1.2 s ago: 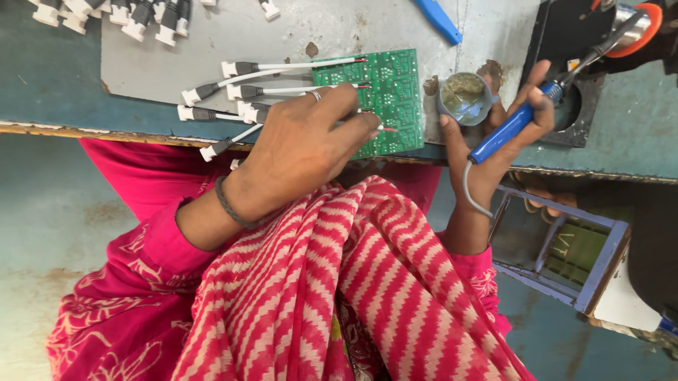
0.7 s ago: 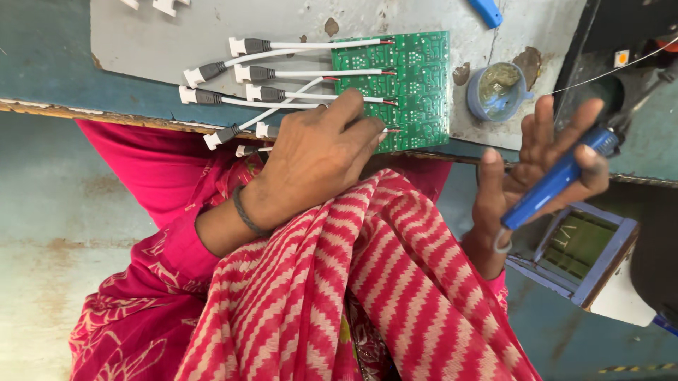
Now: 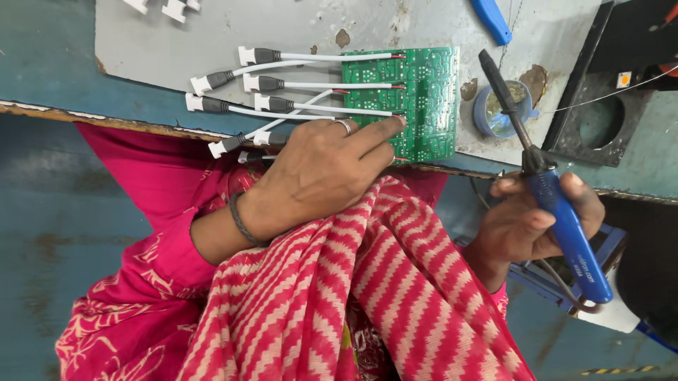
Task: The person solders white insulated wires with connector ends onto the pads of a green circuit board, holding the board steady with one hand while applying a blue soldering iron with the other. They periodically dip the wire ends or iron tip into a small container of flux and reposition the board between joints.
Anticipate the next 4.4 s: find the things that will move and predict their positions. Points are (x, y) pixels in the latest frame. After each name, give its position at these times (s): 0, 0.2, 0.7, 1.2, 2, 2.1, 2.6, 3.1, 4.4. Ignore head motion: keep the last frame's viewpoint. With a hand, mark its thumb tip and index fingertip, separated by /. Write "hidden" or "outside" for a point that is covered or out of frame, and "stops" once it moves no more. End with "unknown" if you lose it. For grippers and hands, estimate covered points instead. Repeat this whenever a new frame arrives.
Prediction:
blue soldering iron: (548, 193) (542, 192) (529, 205) (529, 194) (539, 198) (539, 198) (535, 193) (536, 194) (533, 204)
left hand: (371, 160)/(369, 156) (371, 160)/(371, 152) (371, 157)/(374, 147) (377, 155)/(378, 143) (378, 154)/(380, 142) (377, 154)/(379, 142) (378, 154)/(378, 143) (379, 155)/(377, 141) (382, 147)/(366, 148)
right hand: (548, 224)/(581, 186) (542, 220)/(573, 186) (555, 214)/(556, 194) (543, 188)/(575, 181) (554, 192)/(591, 190) (554, 191)/(593, 189) (546, 187)/(584, 184) (550, 189)/(582, 185) (551, 200)/(576, 195)

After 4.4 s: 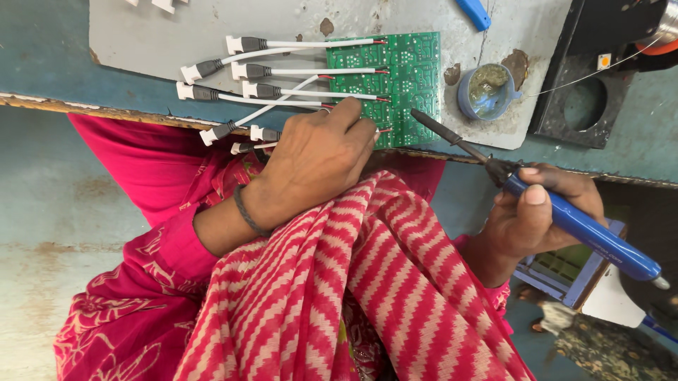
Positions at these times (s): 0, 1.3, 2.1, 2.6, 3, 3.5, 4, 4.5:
blue soldering iron: (528, 192) (511, 194) (517, 195) (508, 197) (525, 201) (595, 223) (590, 189) (603, 168)
left hand: (374, 138)/(359, 140) (365, 140)/(361, 135) (367, 138)/(364, 133) (368, 139)/(364, 134) (366, 141)/(364, 136) (363, 139)/(349, 143) (360, 140)/(346, 140) (361, 142)/(344, 137)
right hand: (545, 187)/(570, 181) (509, 184)/(525, 173) (517, 188)/(529, 177) (502, 184)/(504, 173) (526, 189)/(551, 187) (611, 223)/(616, 216) (602, 181)/(602, 176) (612, 155)/(610, 153)

